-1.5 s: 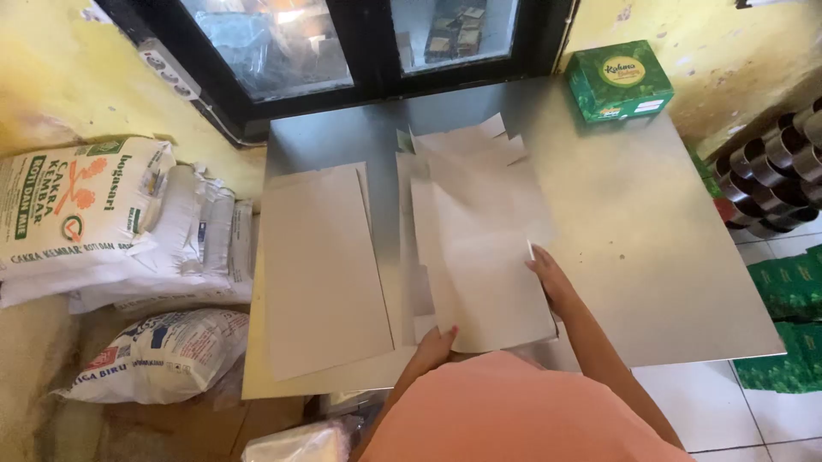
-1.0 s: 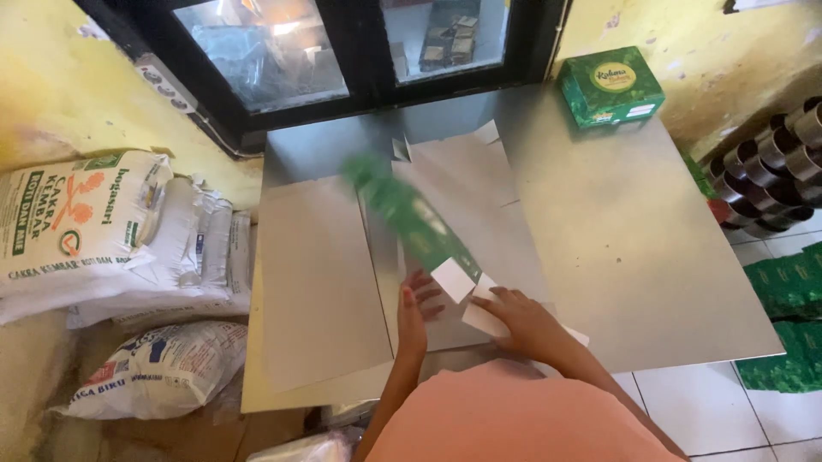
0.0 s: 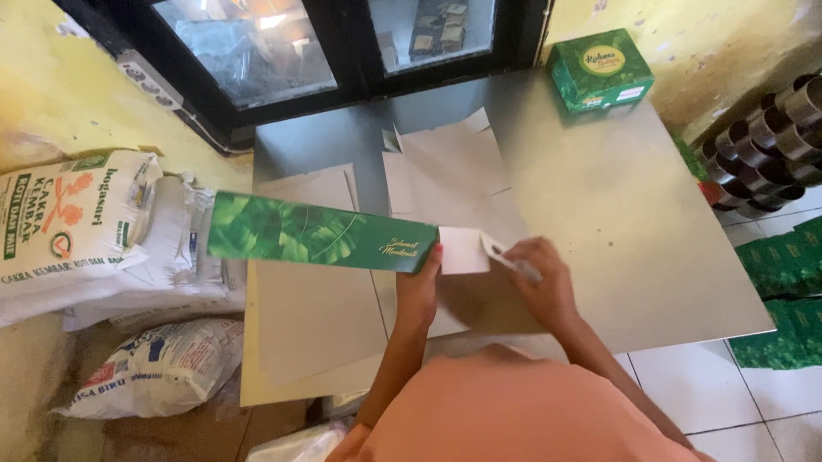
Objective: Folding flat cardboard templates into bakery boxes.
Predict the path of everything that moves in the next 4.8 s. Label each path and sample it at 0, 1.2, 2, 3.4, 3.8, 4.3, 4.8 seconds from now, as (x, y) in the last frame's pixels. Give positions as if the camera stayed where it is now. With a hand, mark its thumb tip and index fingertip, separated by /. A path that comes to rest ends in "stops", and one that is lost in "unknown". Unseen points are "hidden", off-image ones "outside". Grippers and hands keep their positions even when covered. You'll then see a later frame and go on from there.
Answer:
green cardboard bakery box template: (392, 257) (373, 320) (378, 313) (396, 310) (397, 303) (429, 257) (462, 258)
left hand: (437, 249)/(433, 243) (472, 263)/(463, 247) (488, 270)/(465, 253) (507, 276)/(507, 267) (497, 261)/(498, 252) (504, 259)/(501, 248) (443, 253)/(447, 251)
right hand: (517, 271)/(508, 256) (490, 253)/(503, 250) (501, 256)/(509, 256) (506, 253)/(511, 249) (491, 247)/(493, 238) (507, 230)/(508, 225) (535, 231)/(545, 224)

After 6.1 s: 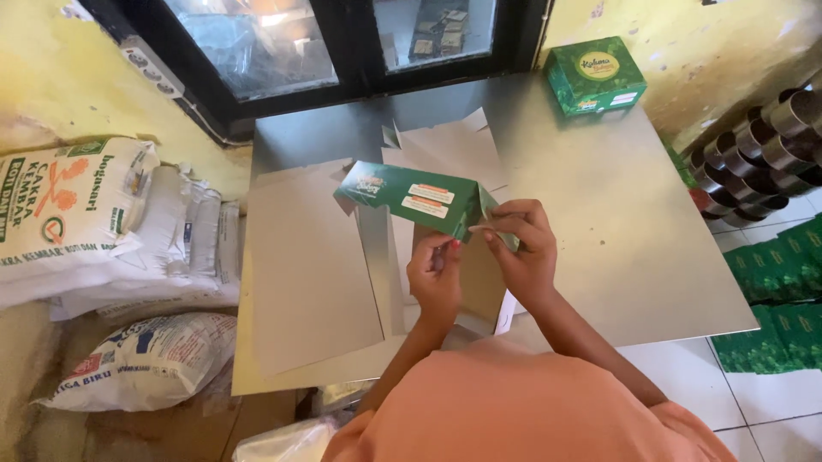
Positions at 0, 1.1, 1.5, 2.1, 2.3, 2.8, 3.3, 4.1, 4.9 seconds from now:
green cardboard bakery box template: (437, 231) (421, 245) (423, 254) (422, 268) (438, 268) (494, 249) (495, 241) (505, 238) (519, 240)
left hand: (455, 245)/(453, 239) (468, 254)/(460, 249) (464, 256)/(459, 249) (461, 265)/(456, 253) (423, 264)/(412, 258) (398, 243)/(400, 220) (434, 235)/(436, 226) (464, 249)/(461, 234) (476, 253)/(478, 243)
right hand: (485, 235)/(484, 225) (473, 243)/(479, 234) (470, 258)/(481, 249) (468, 284)/(486, 270) (495, 281)/(511, 265) (583, 209)/(597, 206) (512, 226)/(504, 231) (502, 243)/(495, 236) (489, 259)/(488, 243)

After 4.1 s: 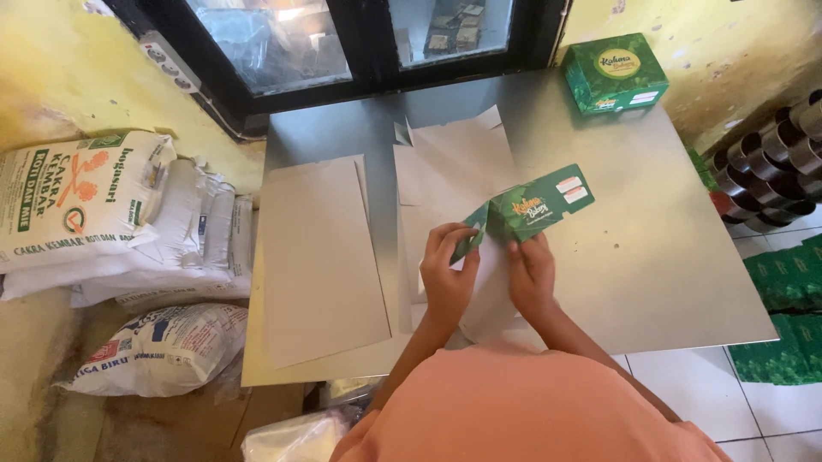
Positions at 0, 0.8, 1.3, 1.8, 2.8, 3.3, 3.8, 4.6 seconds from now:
green cardboard bakery box template: (516, 237) (530, 240) (538, 241) (533, 259) (554, 254) (588, 243) (585, 230) (568, 258)
left hand: (474, 248)/(471, 232) (485, 252)/(488, 242) (489, 254)/(489, 249) (497, 259)/(495, 251) (459, 237)/(413, 208) (478, 255)/(489, 221) (447, 242)/(449, 239) (466, 229)/(467, 227)
right hand: (513, 243)/(506, 235) (499, 259)/(498, 242) (494, 263)/(493, 245) (514, 250)/(519, 237) (584, 266)/(607, 229) (505, 234)/(511, 231) (527, 246)/(534, 236) (480, 235)/(489, 217)

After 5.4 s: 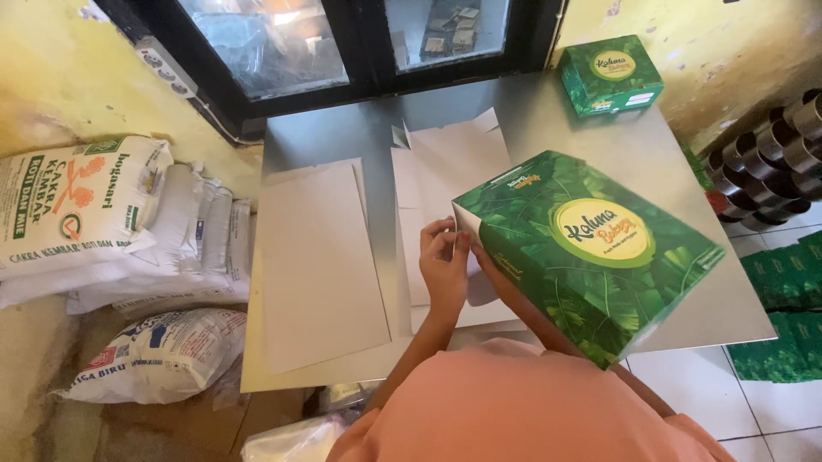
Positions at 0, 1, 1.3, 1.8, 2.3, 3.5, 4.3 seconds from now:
green cardboard bakery box template: (572, 257) (568, 265) (567, 271) (571, 270) (573, 247) (536, 276) (519, 261)
left hand: (466, 234)/(467, 240) (474, 241)/(468, 248) (473, 241)/(464, 254) (472, 242)/(469, 248) (470, 241)/(471, 244) (462, 274)/(459, 282) (458, 279)/(459, 285)
right hand: (550, 300)/(554, 278) (560, 322)/(561, 295) (559, 320)/(560, 291) (485, 262)/(490, 233) (498, 261)/(495, 231) (472, 280)/(470, 270) (459, 280)/(461, 270)

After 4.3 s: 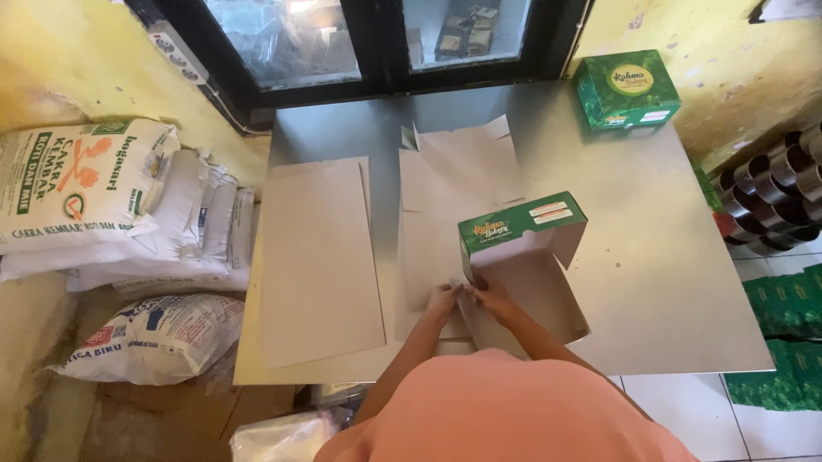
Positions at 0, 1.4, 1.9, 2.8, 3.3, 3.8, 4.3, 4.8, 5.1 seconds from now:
green cardboard bakery box template: (527, 269) (529, 271) (530, 273) (525, 268) (523, 265) (526, 270) (520, 267) (475, 277) (477, 280)
left hand: (462, 283)/(463, 289) (463, 277)/(468, 281) (469, 276)/(467, 284) (461, 279)/(463, 285) (461, 279)/(464, 282) (460, 288)/(461, 287) (462, 291)/(458, 284) (424, 284)/(416, 263) (430, 271)/(427, 263)
right hand: (465, 284)/(468, 275) (466, 282)/(474, 288) (471, 280)/(470, 280) (473, 282)/(468, 284) (473, 281)/(465, 282) (470, 305)/(467, 299) (464, 281)/(462, 277) (523, 283)/(530, 282) (506, 284)/(518, 258)

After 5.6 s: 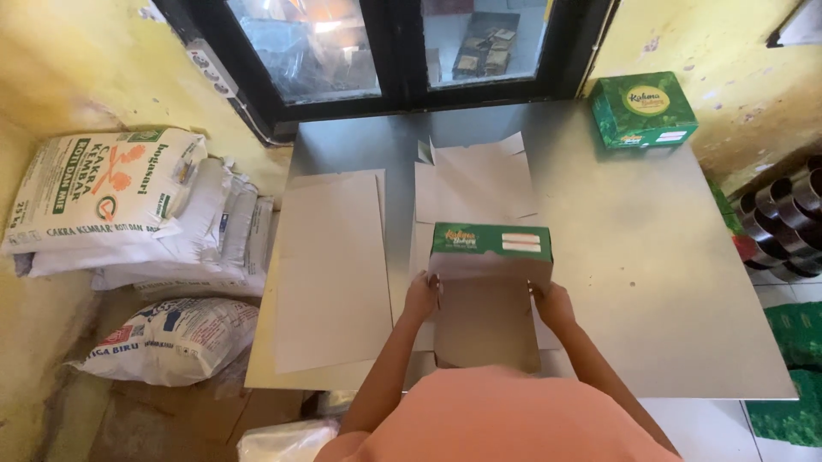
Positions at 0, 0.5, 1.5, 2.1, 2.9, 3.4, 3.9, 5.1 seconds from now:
green cardboard bakery box template: (488, 293) (486, 320) (479, 326) (476, 327) (476, 321) stops
left hand: (435, 276)/(436, 281) (430, 293)/(437, 277) (420, 309)/(426, 327) (425, 320)/(418, 332) (431, 324)/(428, 331) (427, 322)/(424, 334) (432, 327)/(436, 333) (433, 334)/(419, 345)
right hand: (536, 287)/(532, 282) (533, 303)/(530, 293) (545, 310)/(545, 308) (521, 331)/(535, 320) (520, 327)/(531, 311) (522, 322)/(527, 312) (525, 324)/(529, 311) (518, 328)/(531, 318)

